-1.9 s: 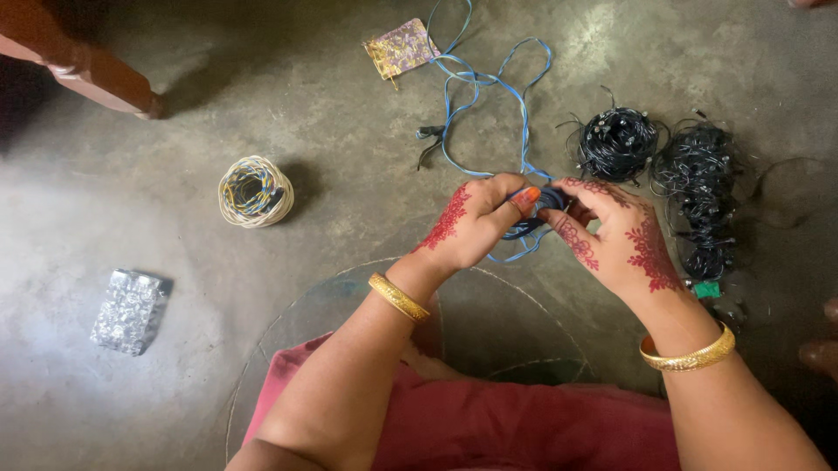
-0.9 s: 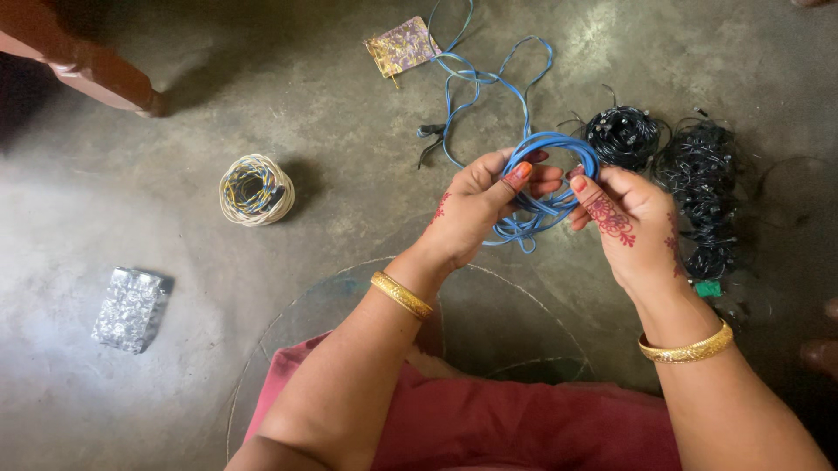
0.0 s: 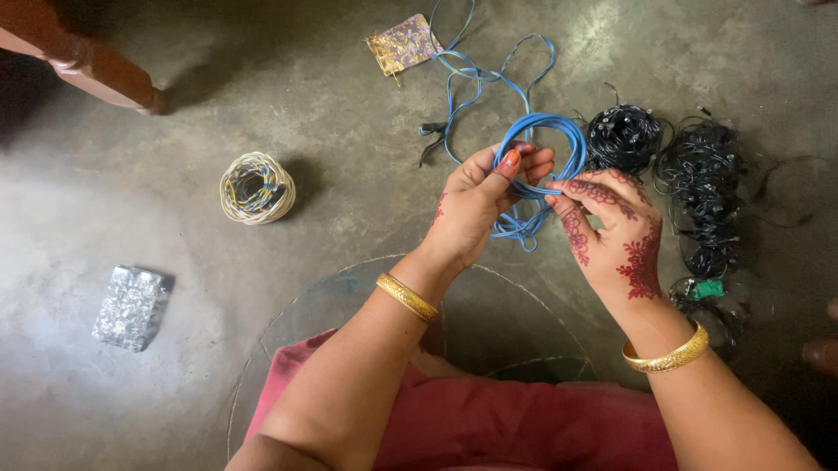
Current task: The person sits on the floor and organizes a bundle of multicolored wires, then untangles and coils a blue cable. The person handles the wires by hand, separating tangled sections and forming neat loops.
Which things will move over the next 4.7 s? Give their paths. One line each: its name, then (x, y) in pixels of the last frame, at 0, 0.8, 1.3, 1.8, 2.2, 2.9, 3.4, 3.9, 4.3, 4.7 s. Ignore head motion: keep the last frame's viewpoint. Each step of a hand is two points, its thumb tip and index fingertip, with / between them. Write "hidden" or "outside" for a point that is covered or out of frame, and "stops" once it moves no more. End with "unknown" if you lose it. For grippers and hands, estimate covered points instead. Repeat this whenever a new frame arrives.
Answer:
blue cable: (540, 164) (536, 161) (523, 161) (542, 214) (552, 197) (541, 150) (522, 155) (542, 202) (555, 183) (546, 183)
left hand: (513, 154)/(533, 148) (509, 150)/(531, 145) (490, 146)/(507, 158) (536, 194)/(538, 204) (535, 180)/(544, 193) (493, 140)/(518, 147) (470, 132)/(485, 141) (543, 194)/(542, 177) (530, 163)/(545, 185) (503, 146)/(522, 171)
right hand: (547, 201)/(554, 179) (562, 193)/(560, 182) (546, 201)/(565, 178) (548, 218)/(546, 199) (581, 184)/(568, 198) (535, 213)/(524, 182) (608, 166)/(592, 165) (553, 197)/(558, 178) (594, 170)/(578, 177) (573, 181)/(564, 182)

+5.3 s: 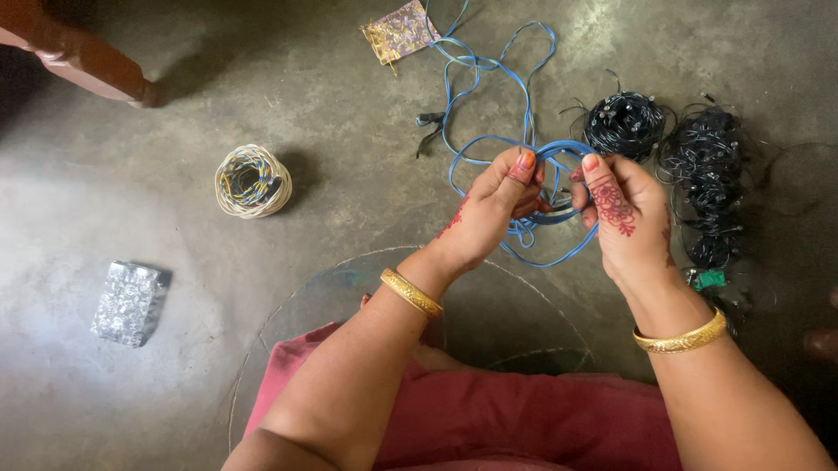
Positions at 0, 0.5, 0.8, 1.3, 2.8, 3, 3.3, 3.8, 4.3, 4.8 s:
blue cable: (553, 186) (563, 187) (563, 187) (550, 214) (521, 156) (507, 143) (453, 105) (451, 132) (509, 169) (535, 185)
left hand: (526, 157)/(540, 181) (549, 179)/(556, 195) (544, 177)/(552, 196) (510, 148)/(544, 209) (458, 116)/(482, 145) (430, 105)/(457, 131) (348, 91)/(383, 104) (394, 100)/(417, 106) (497, 154)/(496, 169) (514, 166)/(507, 179)
right hand: (591, 159)/(577, 181) (597, 160)/(591, 183) (594, 160)/(593, 168) (565, 195)/(566, 179) (566, 177)/(549, 183) (564, 178)/(547, 189) (585, 167)/(589, 156) (513, 253)/(495, 241) (568, 212)/(566, 192) (584, 170)/(574, 159)

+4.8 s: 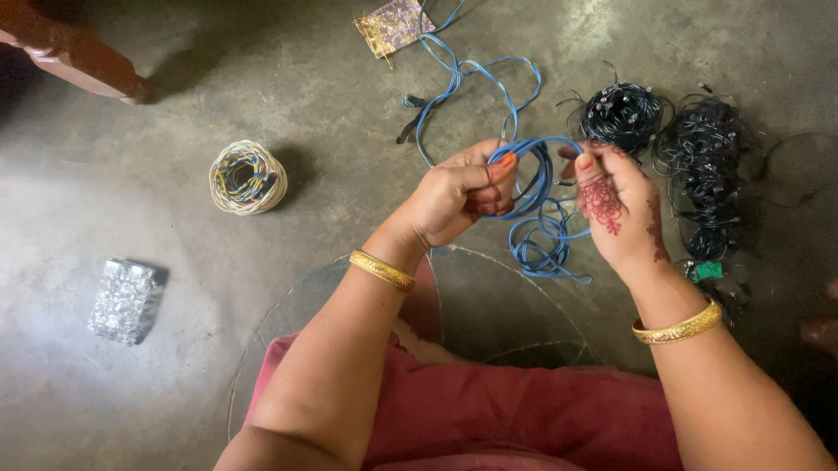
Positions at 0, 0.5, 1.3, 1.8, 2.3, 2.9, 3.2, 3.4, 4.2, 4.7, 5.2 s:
blue cable: (530, 177) (541, 177) (549, 180) (531, 184) (543, 199) (555, 170) (530, 156) (514, 151) (472, 129) (507, 141) (560, 194)
left hand: (509, 157)/(501, 171) (520, 172)/(525, 159) (525, 154)/(524, 180) (529, 152)/(531, 168) (550, 175)/(542, 197) (534, 133)/(535, 171) (491, 113)/(498, 154) (471, 107)/(482, 147) (404, 98)/(442, 114) (529, 161)/(530, 156) (560, 193)/(553, 193)
right hand: (579, 161)/(569, 150) (540, 190)/(534, 184) (545, 185)/(534, 173) (575, 182)/(578, 173) (584, 175)/(588, 164) (589, 160)/(579, 158) (592, 163)/(584, 153) (599, 160)/(590, 152) (534, 217)/(524, 196) (529, 220)/(527, 203) (566, 179)/(581, 171)

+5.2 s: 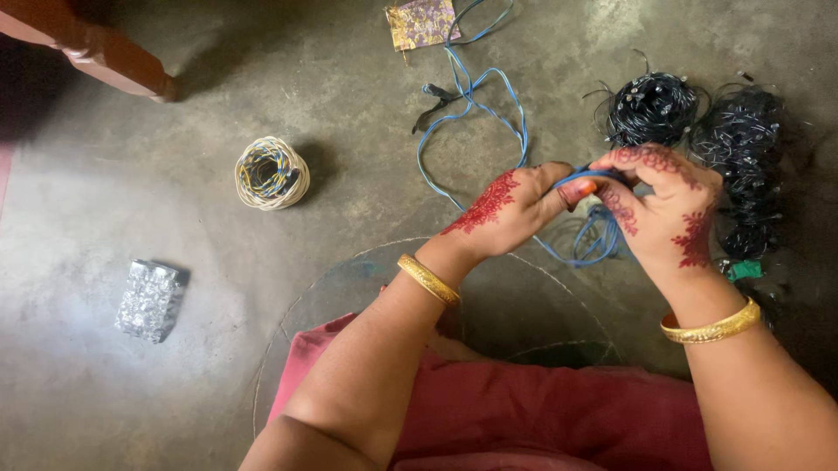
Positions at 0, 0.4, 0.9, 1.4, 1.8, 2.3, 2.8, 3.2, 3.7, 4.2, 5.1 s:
blue cable: (583, 190) (530, 132) (545, 138) (518, 113) (518, 87) (502, 99) (500, 100) (511, 99) (503, 66) (502, 86) (569, 137)
left hand: (583, 188)/(574, 189) (501, 121)/(519, 152) (505, 115)/(524, 152) (461, 73)/(491, 104) (400, 59)/(436, 84) (322, 60)/(371, 74) (294, 44)/(345, 59) (478, 39)/(492, 70) (450, 5)/(489, 44) outside/(454, 45) (611, 191)/(574, 189)
right hand: (589, 174)/(604, 166) (639, 146)/(648, 133) (602, 160)/(626, 112) (605, 135)/(603, 131) (699, 98)/(686, 108) (752, 91)/(737, 100) (782, 76)/(780, 70) (586, 73)/(593, 64) (504, 93)/(519, 65) (589, 132)/(585, 112) (614, 135)/(609, 138)

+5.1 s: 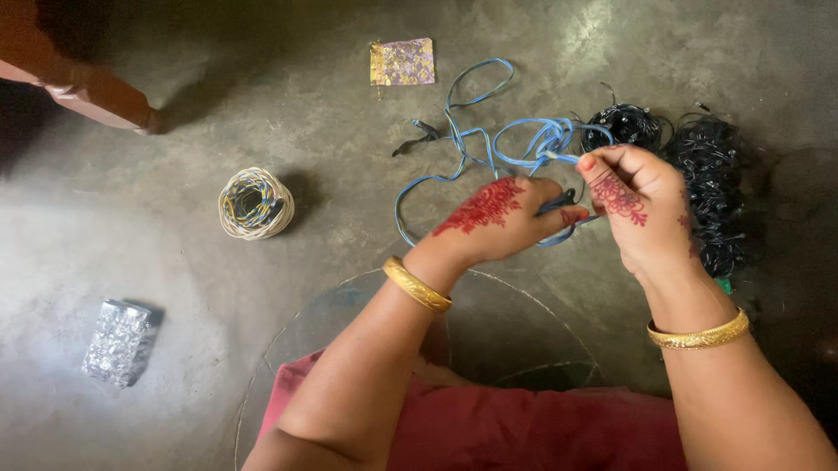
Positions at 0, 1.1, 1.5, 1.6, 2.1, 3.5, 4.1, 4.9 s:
blue cable: (543, 164) (601, 134) (695, 96) (694, 98) (599, 145) (568, 175) (552, 185) (500, 127)
left hand: (583, 213)/(550, 212) (505, 141)/(532, 136) (475, 142)/(500, 153) (490, 135)/(505, 158) (586, 201)/(583, 188) (533, 129)/(567, 166) (531, 120)/(527, 165) (439, 91)/(472, 99)
right hand: (584, 163)/(580, 165) (609, 153)/(608, 153) (724, 116)/(709, 124) (720, 118)/(705, 125) (614, 158)/(614, 154) (611, 164)/(575, 165) (594, 193)/(600, 158) (558, 211)/(558, 205)

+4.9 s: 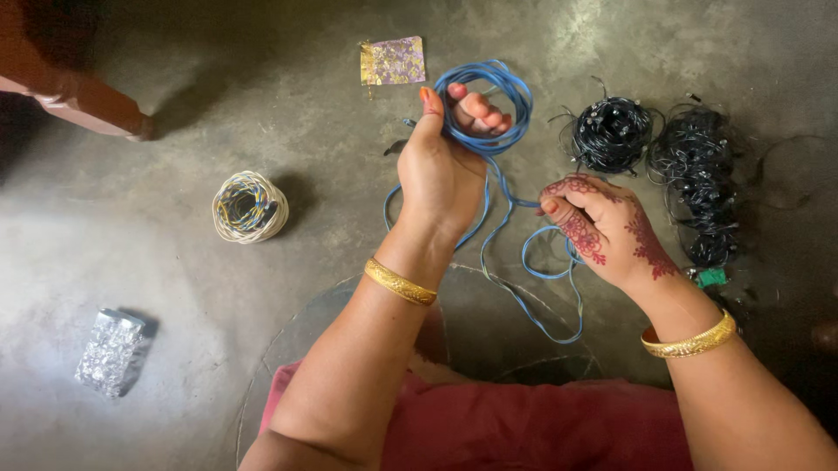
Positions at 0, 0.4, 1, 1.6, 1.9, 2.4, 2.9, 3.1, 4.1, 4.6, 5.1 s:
blue cable: (487, 124) (484, 127) (525, 146) (554, 150) (510, 134) (509, 147) (512, 130) (486, 111) (519, 144) (556, 159) (543, 157)
left hand: (424, 90)/(457, 97) (405, 81)/(437, 94) (537, 168)/(529, 161) (558, 190)/(552, 159) (527, 153)/(517, 130) (508, 148)/(534, 104) (506, 110)/(544, 80) (472, 96)/(513, 61) (467, 97)/(513, 74) (562, 169)/(539, 168) (529, 151)/(520, 154)
right hand: (549, 206)/(549, 200) (592, 174)/(596, 172) (633, 145)/(625, 168) (659, 133)/(649, 162) (572, 177)/(556, 169) (527, 212)/(536, 198) (563, 186)/(574, 167) (610, 177)/(611, 179) (634, 152)/(610, 152) (627, 156)/(607, 155) (607, 167)/(628, 141)

